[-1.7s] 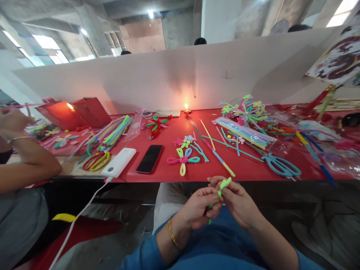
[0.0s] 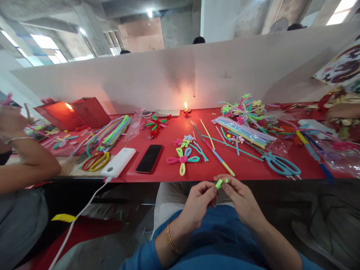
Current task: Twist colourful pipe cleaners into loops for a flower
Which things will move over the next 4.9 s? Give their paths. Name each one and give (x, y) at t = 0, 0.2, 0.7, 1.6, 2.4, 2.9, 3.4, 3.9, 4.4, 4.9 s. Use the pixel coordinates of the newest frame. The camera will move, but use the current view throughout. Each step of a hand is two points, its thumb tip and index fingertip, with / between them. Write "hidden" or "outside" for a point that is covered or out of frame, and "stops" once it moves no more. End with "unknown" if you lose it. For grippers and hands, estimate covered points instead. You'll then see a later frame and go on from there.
neon green pipe cleaner: (219, 184) (220, 184) (223, 194) (216, 185) (217, 184) (216, 185) (219, 189) (218, 186) (221, 196) (218, 187)
left hand: (217, 186)/(217, 192) (218, 187)/(215, 193) (225, 197)/(220, 203) (218, 187)/(214, 193) (218, 189)/(217, 194) (216, 187)/(213, 190) (221, 194)/(216, 197) (222, 193)/(217, 197) (221, 198)/(219, 203) (215, 189)/(216, 193)
right hand: (222, 182)/(216, 181) (221, 183)/(216, 182) (218, 188)/(215, 191) (219, 184)/(216, 186) (219, 184)/(215, 189) (220, 186)/(218, 188) (218, 187)/(215, 186) (219, 188)/(215, 191) (220, 195)/(215, 199) (221, 188)/(219, 192)

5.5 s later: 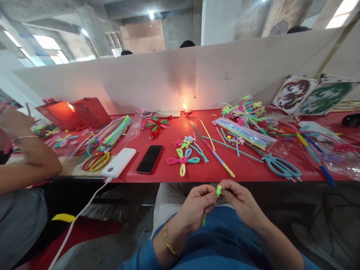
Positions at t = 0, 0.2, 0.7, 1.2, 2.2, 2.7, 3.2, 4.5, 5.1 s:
neon green pipe cleaner: (218, 192) (220, 195) (219, 191) (222, 196) (222, 197) (221, 197) (221, 195) (232, 183) (237, 181)
left hand: (219, 192)/(215, 198) (221, 198)/(216, 203) (218, 193)/(216, 199) (222, 199)/(221, 208) (222, 197)/(221, 205) (220, 200)/(219, 204) (219, 196)/(222, 204) (219, 194)/(220, 205) (217, 189)/(216, 198)
right hand: (220, 190)/(219, 195) (220, 193)/(218, 199) (221, 190)/(219, 195) (225, 192)/(223, 198) (226, 194)/(224, 200) (229, 193)/(223, 192) (223, 191)/(226, 199) (249, 166)/(246, 170) (262, 171)/(259, 173)

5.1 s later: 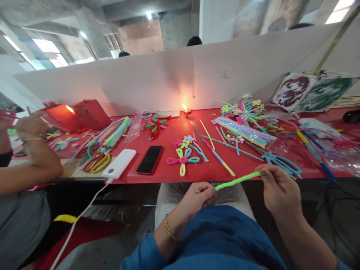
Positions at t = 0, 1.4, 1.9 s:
neon green pipe cleaner: (237, 181) (205, 149) (208, 152)
left hand: (217, 189)/(215, 198) (192, 196)/(193, 204) (194, 196)/(194, 205)
right hand: (261, 170)/(258, 172) (216, 154)/(216, 155) (274, 152)/(272, 150)

